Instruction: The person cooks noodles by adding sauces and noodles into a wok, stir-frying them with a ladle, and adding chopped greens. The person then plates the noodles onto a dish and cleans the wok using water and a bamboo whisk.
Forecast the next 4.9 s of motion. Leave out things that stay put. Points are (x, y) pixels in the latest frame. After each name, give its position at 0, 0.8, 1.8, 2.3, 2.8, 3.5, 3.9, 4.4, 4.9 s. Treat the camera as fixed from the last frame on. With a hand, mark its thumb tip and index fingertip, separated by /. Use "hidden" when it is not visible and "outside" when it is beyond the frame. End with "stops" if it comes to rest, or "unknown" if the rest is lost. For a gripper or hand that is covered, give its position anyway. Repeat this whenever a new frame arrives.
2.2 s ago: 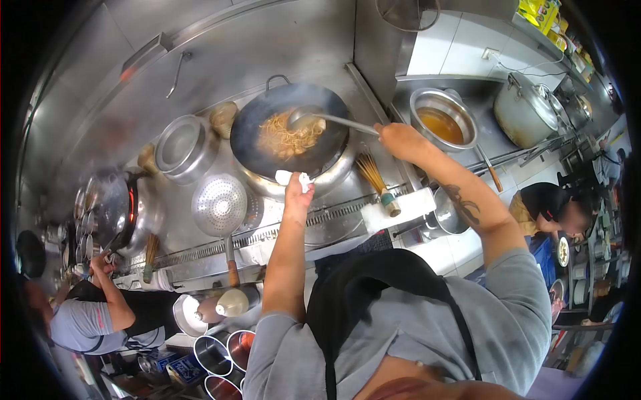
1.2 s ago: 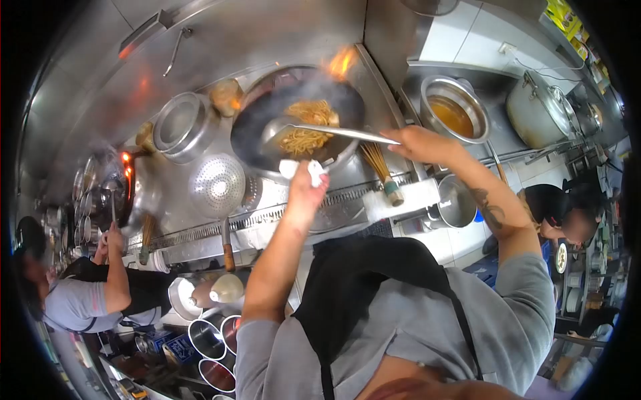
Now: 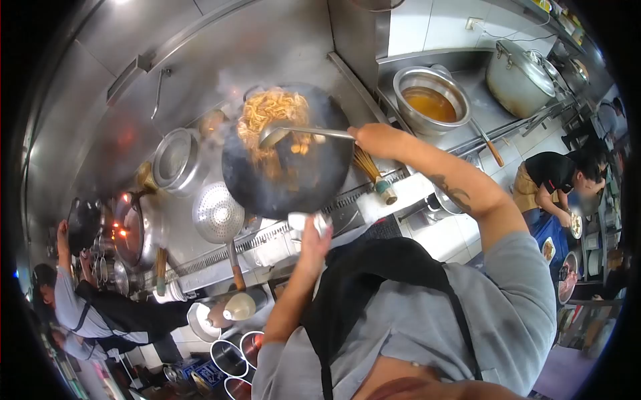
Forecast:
black wok: (287, 151) (280, 145) (269, 133) (278, 146) (290, 152) (282, 140) (281, 148) (281, 139) (273, 131)
long metal ladle: (309, 130) (310, 142) (280, 130) (303, 140) (313, 132) (309, 144) (317, 157) (310, 121) (297, 112)
white folded cloth: (309, 222) (284, 189) (281, 180) (289, 184) (312, 224) (289, 192) (293, 198) (293, 197) (287, 177)
stir-fried noodles: (273, 120) (276, 145) (269, 137) (284, 144) (273, 122) (281, 141) (278, 147) (264, 125) (268, 136)
left hand: (312, 215)/(317, 214) (287, 178)/(291, 176) (288, 170)/(288, 169) (292, 174)/(295, 172) (317, 211)/(321, 210) (293, 180)/(297, 180) (295, 185)/(299, 183) (296, 188)/(298, 188) (293, 168)/(293, 168)
right hand: (359, 142)/(352, 132) (368, 146)/(359, 137) (306, 147)/(307, 144) (371, 143)/(360, 130) (366, 145)/(362, 137) (367, 155)/(362, 146) (378, 161)/(370, 151) (373, 133)/(365, 123) (317, 131)/(321, 129)

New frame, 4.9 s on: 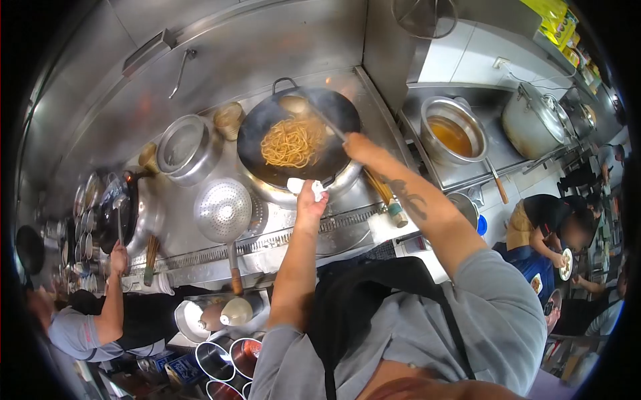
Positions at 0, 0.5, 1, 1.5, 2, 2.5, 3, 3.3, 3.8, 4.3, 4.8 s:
black wok: (298, 137) (304, 150) (310, 150) (311, 156) (306, 150) (295, 137) (296, 142) (304, 153) (315, 165) (299, 138) (296, 138)
long metal ladle: (327, 122) (338, 150) (344, 152) (353, 173) (348, 147) (347, 117) (335, 151) (342, 172) (349, 144) (357, 131) (331, 126)
white folded cloth: (306, 187) (313, 198) (313, 207) (310, 211) (306, 214) (302, 187) (304, 189) (310, 198) (325, 239) (303, 187) (304, 187)
stir-fried noodles: (292, 141) (311, 151) (307, 145) (311, 157) (300, 130) (296, 139) (309, 150) (317, 150) (300, 131) (299, 143) (293, 148)
left hand: (314, 179)/(313, 178) (319, 186)/(320, 186) (318, 199)/(322, 201) (315, 194)/(318, 194) (312, 206)/(316, 205) (309, 177)/(308, 180) (311, 185)/(310, 184) (316, 190)/(319, 188) (332, 227)/(335, 226) (311, 179)/(311, 177) (310, 179)/(310, 178)
right hand: (344, 145)/(347, 144) (399, 162)/(388, 146) (394, 172)/(388, 165) (417, 185)/(409, 176) (405, 165)/(401, 155) (371, 143)/(374, 140) (395, 159)/(387, 146) (408, 186)/(397, 171) (403, 167)/(400, 156) (380, 163)/(381, 158) (342, 149)/(343, 151)

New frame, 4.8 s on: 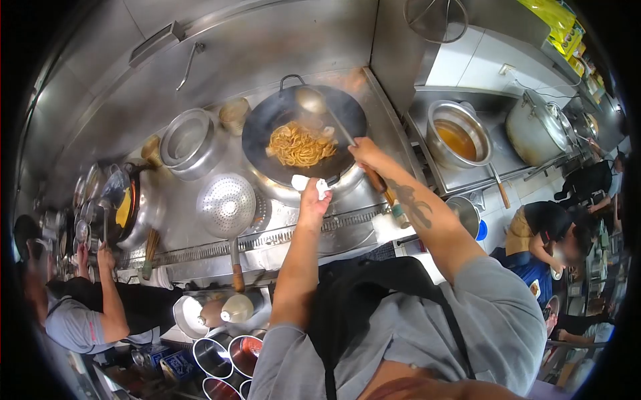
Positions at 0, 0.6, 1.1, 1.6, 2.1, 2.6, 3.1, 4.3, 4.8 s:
black wok: (304, 135) (316, 154) (322, 156) (326, 157) (316, 146) (318, 161) (306, 136) (320, 163) (319, 151)
long metal ladle: (340, 125) (345, 153) (358, 148) (353, 160) (345, 149) (350, 138) (340, 124) (349, 155) (350, 162)
white folded cloth: (311, 184) (323, 199) (328, 225) (331, 232) (314, 207) (327, 237) (307, 185) (329, 238) (319, 212)
stir-fried noodles: (301, 145) (328, 154) (317, 127) (315, 131) (309, 131) (308, 126) (306, 141) (319, 152) (318, 148)
left hand: (317, 176)/(316, 176) (330, 187)/(331, 185) (334, 216)/(338, 216) (338, 218)/(343, 216) (320, 199)/(324, 199) (333, 226)/(338, 227) (315, 178)/(314, 177) (334, 224)/(339, 223) (327, 204)/(330, 203)
right hand: (350, 148)/(350, 150) (409, 169)/(401, 156) (402, 173)/(401, 168) (406, 179)/(401, 174) (402, 175)/(394, 161) (400, 164)/(398, 154) (380, 141)/(379, 137) (400, 176)/(395, 166) (398, 182)/(395, 171)

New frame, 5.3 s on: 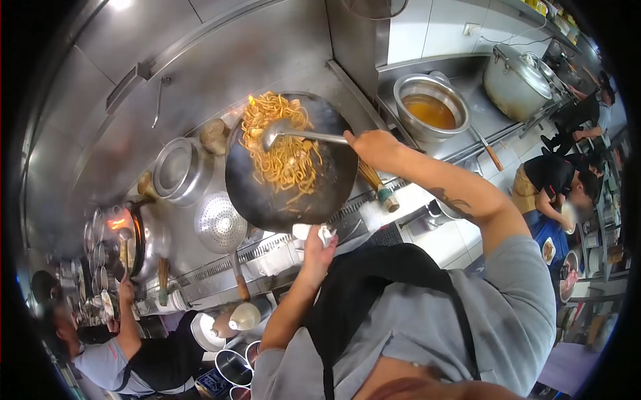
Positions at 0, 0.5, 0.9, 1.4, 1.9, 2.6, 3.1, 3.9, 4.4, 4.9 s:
black wok: (291, 162) (276, 144) (282, 160) (276, 144) (270, 142) (284, 164) (282, 151) (290, 163) (281, 151) (273, 144)
long metal ladle: (309, 135) (337, 143) (321, 161) (319, 126) (285, 144) (314, 173) (317, 136) (308, 139) (331, 148) (322, 117)
white folded cloth: (312, 233) (289, 193) (292, 199) (285, 194) (286, 189) (297, 207) (294, 203) (312, 234) (288, 198) (282, 190)
stir-fried noodles: (279, 142) (275, 149) (281, 158) (275, 149) (274, 145) (284, 154) (278, 140) (277, 141) (278, 162) (270, 150)
left hand: (312, 212)/(318, 212) (294, 183)/(295, 183) (296, 187)/(298, 186) (289, 183)/(290, 183) (293, 181)/(291, 181) (299, 193)/(304, 191) (298, 194)/(302, 194) (315, 226)/(319, 226) (292, 186)/(296, 185) (289, 182)/(290, 183)
right hand: (365, 148)/(356, 135) (394, 155)/(387, 145) (382, 164)/(372, 153) (374, 142)/(369, 131) (309, 159)/(308, 154) (392, 170)/(382, 165) (377, 154)/(375, 144) (364, 154)/(361, 144) (388, 157)/(386, 149) (374, 148)/(372, 134)

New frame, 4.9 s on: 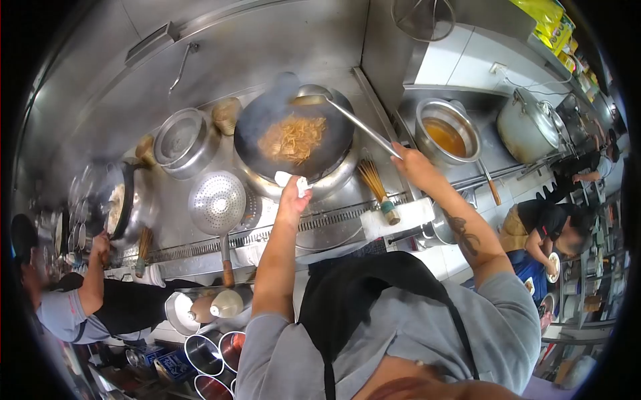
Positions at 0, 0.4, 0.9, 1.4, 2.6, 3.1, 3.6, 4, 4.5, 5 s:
black wok: (293, 133) (295, 132) (298, 151) (299, 146) (299, 147) (297, 142) (291, 133) stops
long metal ladle: (352, 118) (322, 122) (329, 148) (340, 144) (340, 166) (343, 131) (347, 129) (353, 136) (331, 149) (294, 177)
white folded cloth: (291, 182) (294, 181) (304, 196) (308, 211) (298, 199) (296, 201) (292, 205) (276, 243) (270, 250) (270, 250)
stir-fried noodles: (292, 138) (292, 138) (310, 152) (299, 133) (300, 145) (289, 127) (291, 137) stops
left hand: (299, 175)/(300, 177) (301, 173)/(300, 174) (312, 186)/(314, 184) (313, 203)/(317, 203) (306, 188)/(310, 186) (301, 191)/(305, 193) (284, 192)/(288, 193) (282, 249)/(258, 241) (260, 330)/(242, 327) outside
right hand: (395, 159)/(396, 145) (335, 147)/(335, 139) (391, 164)/(382, 149) (386, 167)/(382, 159) (409, 178)/(404, 170) (397, 168)/(395, 153) (389, 183)/(390, 173) (382, 190)/(383, 191) (347, 176)/(344, 175) (300, 191)/(307, 198)

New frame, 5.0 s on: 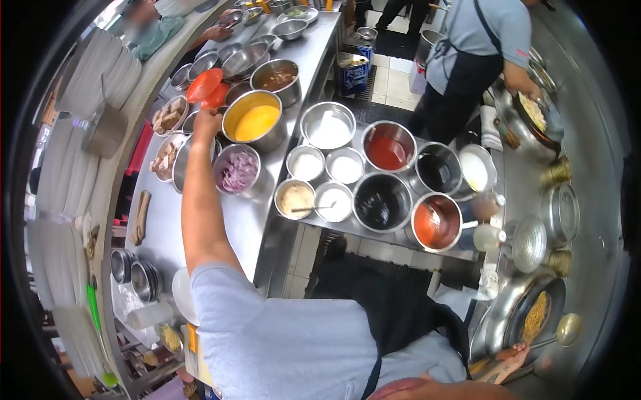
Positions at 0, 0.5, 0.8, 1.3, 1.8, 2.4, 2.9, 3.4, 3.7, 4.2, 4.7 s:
long metal ladle: (543, 343) (551, 322) (554, 318) (553, 314) (531, 334) (523, 369) (536, 366) (534, 377) (526, 377) stops
white folded cloth: (489, 280) (489, 280) (489, 280) (489, 280) (489, 280) (489, 280) (489, 280) (489, 280) (488, 282) (488, 286) (522, 298)
handful of chopped greens: hidden hidden (217, 121) (200, 108) (230, 92) (544, 247) (568, 319) (547, 334) stops
left hand: (220, 116)/(218, 117) (226, 120)/(230, 114) (215, 111)/(218, 107) (202, 105)/(203, 103) (232, 90)/(236, 89) (552, 264)/(551, 263) (572, 326)/(572, 325) (574, 335)/(575, 329) (555, 324)/(558, 322) (489, 293)/(503, 278) (524, 316)/(528, 311)
right hand: (533, 341)/(528, 345) (537, 327)/(532, 331) (539, 321)/(534, 325) (533, 320)/(529, 324) (513, 340)/(509, 342) (502, 377)/(504, 374) (512, 374)/(514, 371) (509, 385)/(512, 382) (497, 389)/(501, 385) (501, 387)/(502, 385) (506, 384)/(505, 382)

